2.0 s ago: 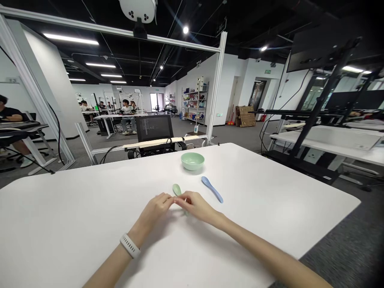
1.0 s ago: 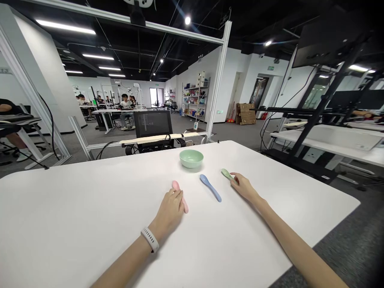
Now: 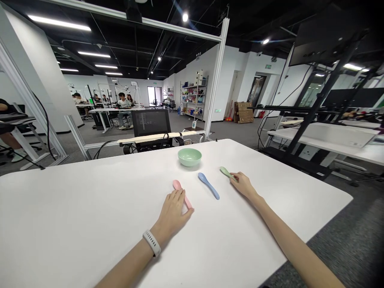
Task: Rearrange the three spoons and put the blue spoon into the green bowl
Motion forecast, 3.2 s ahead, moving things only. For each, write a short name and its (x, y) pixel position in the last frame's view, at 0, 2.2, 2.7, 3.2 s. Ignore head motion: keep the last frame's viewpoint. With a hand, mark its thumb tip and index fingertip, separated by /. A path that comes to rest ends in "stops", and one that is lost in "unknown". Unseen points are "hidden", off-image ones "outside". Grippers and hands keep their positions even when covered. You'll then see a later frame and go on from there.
blue spoon: (209, 185) (209, 185) (210, 182) (195, 155)
right hand: (231, 177)/(228, 175) (210, 177)/(206, 175) (211, 181)/(207, 177) (197, 156)/(194, 154)

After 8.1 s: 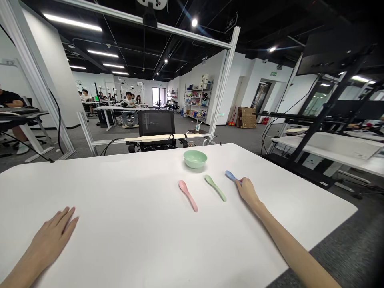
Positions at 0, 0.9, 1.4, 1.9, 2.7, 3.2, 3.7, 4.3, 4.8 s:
blue spoon: (235, 179) (235, 179) (235, 178) (235, 179) (235, 179) (237, 181) (237, 181) (236, 180) (214, 159)
right hand: (235, 178)/(237, 183) (235, 180)/(238, 181) (233, 178)/(229, 173) (237, 179)/(234, 181) (238, 180)/(234, 181) (217, 184)/(212, 179) (217, 184)/(211, 181) (238, 179)/(238, 181) (218, 160)/(217, 162)

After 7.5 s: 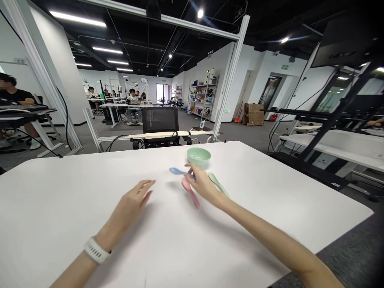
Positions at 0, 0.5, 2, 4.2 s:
blue spoon: (183, 174) (196, 183) (242, 177) (242, 177)
green spoon: (219, 185) (219, 185) (190, 188) (192, 194)
pink spoon: (191, 193) (191, 193) hidden (215, 184)
left hand: (150, 193)/(156, 182) (183, 194)/(191, 185) (194, 184)/(193, 199) (195, 195)/(189, 188)
right hand: (186, 174)/(183, 167) (201, 185)/(198, 179) (193, 194)/(190, 180) (217, 188)/(214, 174)

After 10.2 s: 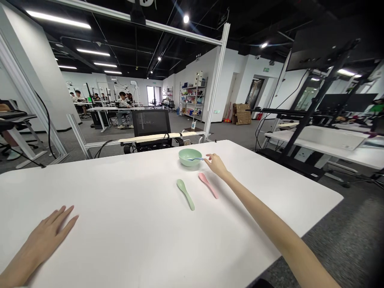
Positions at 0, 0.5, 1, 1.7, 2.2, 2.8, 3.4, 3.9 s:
blue spoon: (198, 158) (194, 157) (167, 188) (183, 194) stops
green spoon: (186, 194) (186, 194) (186, 194) (199, 178) (230, 175) stops
right hand: (205, 159)/(205, 157) (196, 154)/(195, 156) (172, 191)/(173, 192) (199, 182)/(197, 175) (229, 176)/(229, 173) (232, 177)/(231, 176) stops

